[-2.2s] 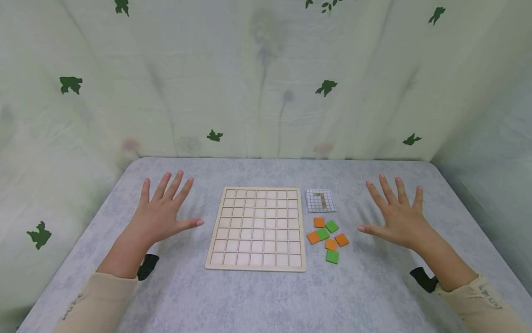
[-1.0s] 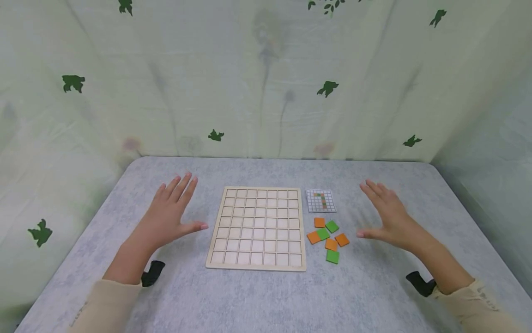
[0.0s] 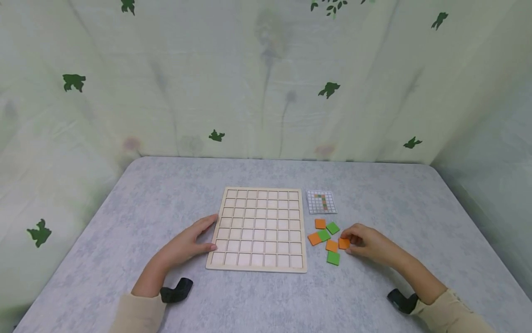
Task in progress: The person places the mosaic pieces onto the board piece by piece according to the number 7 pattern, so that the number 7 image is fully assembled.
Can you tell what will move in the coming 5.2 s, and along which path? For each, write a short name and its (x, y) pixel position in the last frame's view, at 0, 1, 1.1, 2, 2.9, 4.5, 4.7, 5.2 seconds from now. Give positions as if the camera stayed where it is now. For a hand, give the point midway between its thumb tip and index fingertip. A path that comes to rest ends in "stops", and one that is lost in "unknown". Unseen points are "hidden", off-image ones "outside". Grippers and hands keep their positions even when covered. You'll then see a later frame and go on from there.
orange square tile: (344, 243) (270, 189) (262, 189) (251, 202) stops
green square tile: (332, 228) (332, 228) (332, 228) (332, 228) (332, 228) (308, 204) (289, 191) (264, 193)
right hand: (335, 245) (263, 191) (256, 190) (243, 203) (289, 195) (299, 204) (281, 192) (256, 192)

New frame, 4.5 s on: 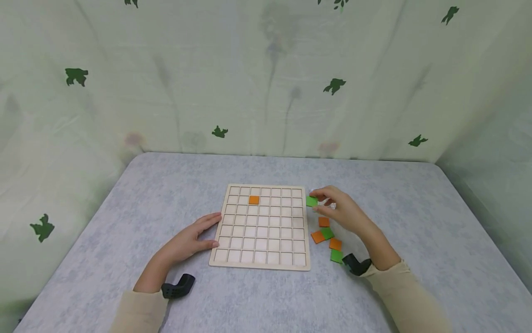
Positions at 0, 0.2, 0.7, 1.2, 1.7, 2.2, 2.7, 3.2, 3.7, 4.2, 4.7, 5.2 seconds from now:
green square tile: (312, 202) (293, 189) (267, 191) (268, 199) stops
orange square tile: (324, 222) (324, 222) (324, 222) (324, 222) (324, 222) (324, 222) (324, 222) (323, 219) (312, 204) (279, 191) (276, 201) (275, 201)
right hand: (303, 202) (285, 190) (260, 190) (258, 198) (256, 197) (282, 189) (310, 215) (312, 220) (302, 205) (269, 190) (265, 200) (271, 193)

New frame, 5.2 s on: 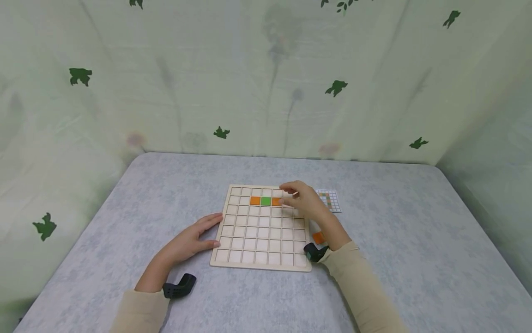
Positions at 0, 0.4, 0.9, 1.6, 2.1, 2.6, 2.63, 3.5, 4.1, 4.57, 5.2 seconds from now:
green square tile: (328, 234) (328, 234) (328, 234) (326, 228) (294, 199) (274, 204) (275, 206) (276, 211) stops
orange square tile: (318, 238) (318, 238) (318, 238) (318, 238) (318, 238) (318, 238) (318, 238) (318, 238) (318, 238) (318, 237) (284, 218)
right hand: (273, 194) (302, 197) (317, 228) (314, 228) (284, 200) (266, 205) (266, 206) (277, 202) (306, 232) (310, 238) (277, 220)

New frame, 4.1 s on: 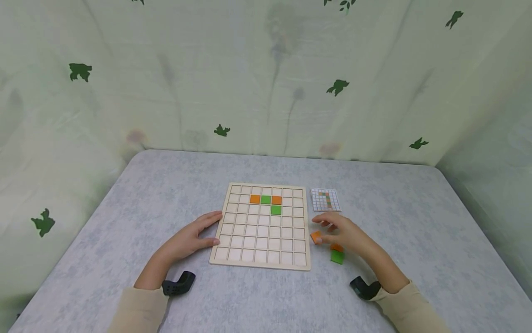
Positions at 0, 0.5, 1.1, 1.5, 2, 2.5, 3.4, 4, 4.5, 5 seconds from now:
orange square tile: (316, 237) (318, 236) (284, 217) (276, 220) stops
green square tile: (338, 256) (338, 256) (338, 256) (338, 256) (338, 256) (338, 256) (336, 259) (329, 253) (292, 232) (277, 230)
right hand: (306, 231) (309, 237) (277, 218) (268, 220) (269, 218) (303, 219) (326, 259) (320, 254) (284, 233) (267, 230)

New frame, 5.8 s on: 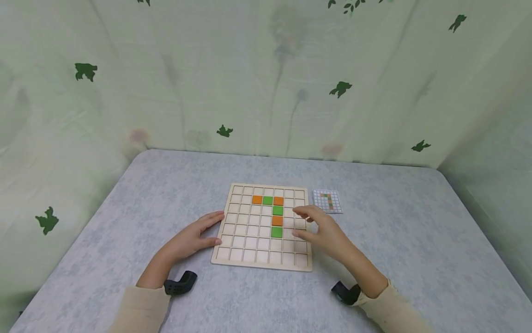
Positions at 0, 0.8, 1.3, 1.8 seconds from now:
orange square tile: (338, 245) (338, 245) (335, 243) (300, 233)
right hand: (285, 222) (329, 245) (326, 243) (292, 235)

